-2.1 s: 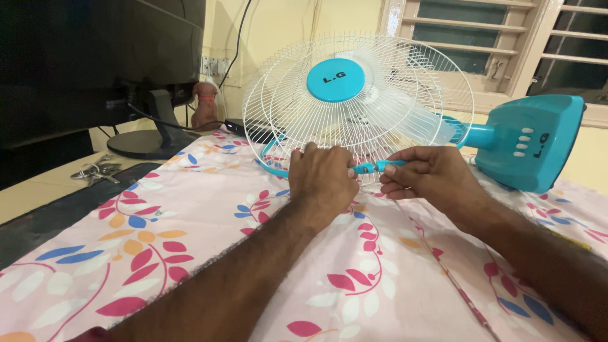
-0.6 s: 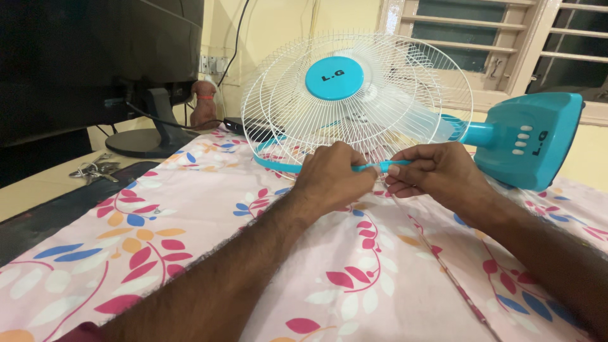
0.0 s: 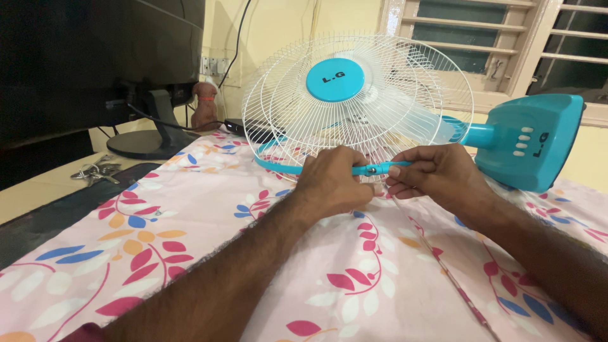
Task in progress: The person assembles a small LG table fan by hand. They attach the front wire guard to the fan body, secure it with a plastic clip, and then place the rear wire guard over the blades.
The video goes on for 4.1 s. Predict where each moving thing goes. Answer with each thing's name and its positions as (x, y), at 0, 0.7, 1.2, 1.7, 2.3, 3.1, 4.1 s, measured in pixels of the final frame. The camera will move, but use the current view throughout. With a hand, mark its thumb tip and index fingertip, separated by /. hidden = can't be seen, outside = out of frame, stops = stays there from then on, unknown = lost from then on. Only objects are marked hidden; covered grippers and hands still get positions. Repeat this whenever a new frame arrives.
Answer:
left hand: (371, 188)/(364, 177) (370, 173)/(361, 183) (367, 177)/(362, 180) (368, 176)/(362, 179) (366, 173)/(360, 184) (364, 177)/(359, 186) (364, 183)/(362, 179)

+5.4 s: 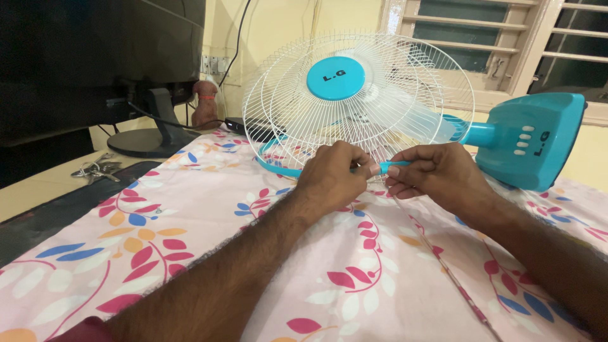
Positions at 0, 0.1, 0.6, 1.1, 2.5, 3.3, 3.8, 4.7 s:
turquoise plastic guard rim ring with clip: (383, 168) (380, 168) (380, 169) (380, 169) (388, 182) (391, 184) (389, 173) (390, 175)
left hand: (377, 169)/(367, 168) (372, 166)/(366, 167) (374, 174)/(368, 169) (364, 166)/(366, 167) (369, 195)/(372, 181) (382, 193)/(383, 177) (376, 185)/(373, 177) (382, 185)/(376, 177)
right hand: (395, 171)/(391, 166) (395, 170)/(391, 166) (395, 171)/(391, 167) (394, 171)/(389, 167) (411, 166)/(423, 150) (411, 168)/(405, 175) (412, 173)/(400, 176) (408, 177)/(398, 179)

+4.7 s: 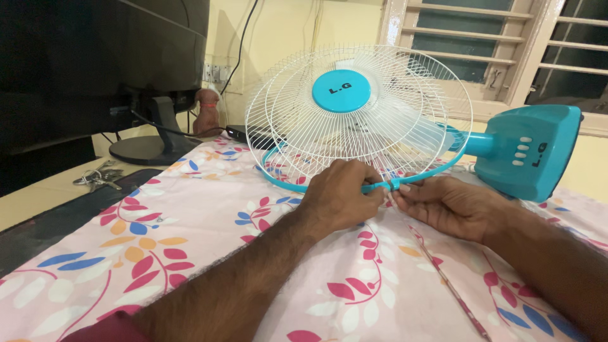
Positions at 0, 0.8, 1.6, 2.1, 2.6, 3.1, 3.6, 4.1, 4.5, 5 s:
turquoise plastic guard rim ring with clip: (389, 184) (388, 183) (387, 183) (387, 184) (387, 185) (384, 197) stops
left hand: (381, 194)/(376, 186) (382, 189)/(381, 190) (373, 181)/(379, 181) (368, 183)/(379, 183) (362, 211)/(375, 184) (369, 209)/(377, 191) (373, 203)/(377, 204) (373, 198)/(380, 204) (372, 202)/(385, 198) (374, 207)/(382, 203)

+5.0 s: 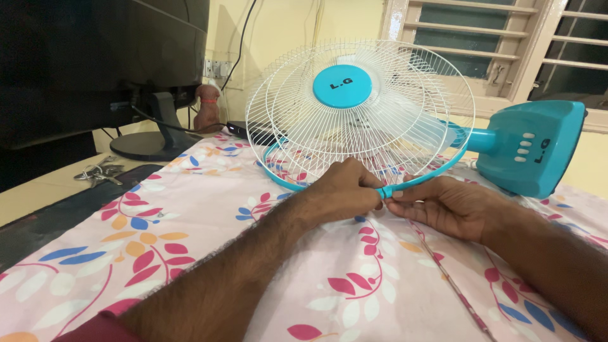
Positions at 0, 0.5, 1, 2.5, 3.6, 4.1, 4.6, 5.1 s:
turquoise plastic guard rim ring with clip: (386, 191) (385, 192) (384, 189) (389, 178) stops
left hand: (374, 203)/(383, 199) (376, 202)/(384, 200) (363, 204)/(382, 188) (378, 186)/(369, 197) (378, 190)/(372, 195) stops
right hand: (403, 193)/(394, 194) (402, 194)/(394, 195) (404, 189)/(396, 190) (408, 180)/(400, 174) stops

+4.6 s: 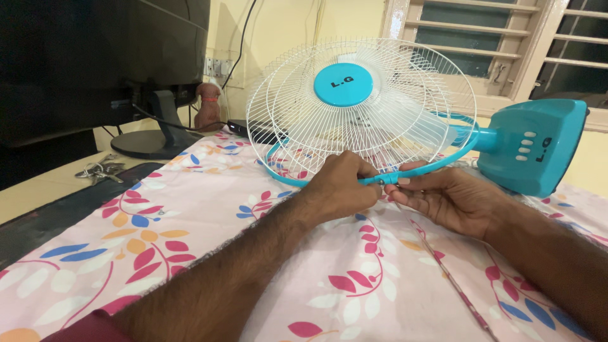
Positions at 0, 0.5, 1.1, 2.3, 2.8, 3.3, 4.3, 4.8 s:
left hand: (376, 191)/(375, 192) (376, 190)/(373, 195) (376, 191)/(375, 194) (379, 191)/(376, 194) (373, 195)/(374, 197) (367, 194)/(369, 180) (378, 187)/(376, 187) (374, 191)/(378, 185)
right hand: (409, 180)/(401, 172) (409, 180)/(401, 172) (410, 181)/(402, 172) (410, 182)/(401, 173) (411, 178)/(400, 176) (408, 173)/(401, 176) (406, 181)/(399, 181) (405, 182)/(398, 184)

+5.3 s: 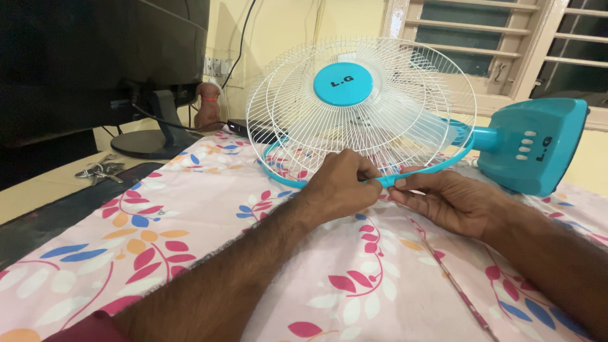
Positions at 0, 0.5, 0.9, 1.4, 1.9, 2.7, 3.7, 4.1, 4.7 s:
white wire front fan guard with blue LG badge: (353, 104) (353, 104) (353, 104) (353, 104) (354, 103) (346, 99) (322, 71) (306, 76) (235, 89)
turquoise plastic guard rim ring with clip: (388, 181) (388, 182) (389, 188) (390, 211) stops
left hand: (375, 188)/(378, 185) (370, 188)/(376, 185) (369, 189)/(373, 187) (358, 156)/(359, 158) (293, 141)/(273, 153) (297, 136)/(284, 139) (243, 142)/(249, 152) (237, 125)/(233, 137) (240, 127)/(246, 138)
right hand: (406, 181)/(398, 182) (404, 183)/(397, 179) (422, 160)/(417, 172) (470, 169)/(491, 167) (413, 149)/(451, 146) (427, 129)/(422, 132) (398, 78)/(408, 52) (381, 71)/(387, 41) (281, 133)/(279, 101)

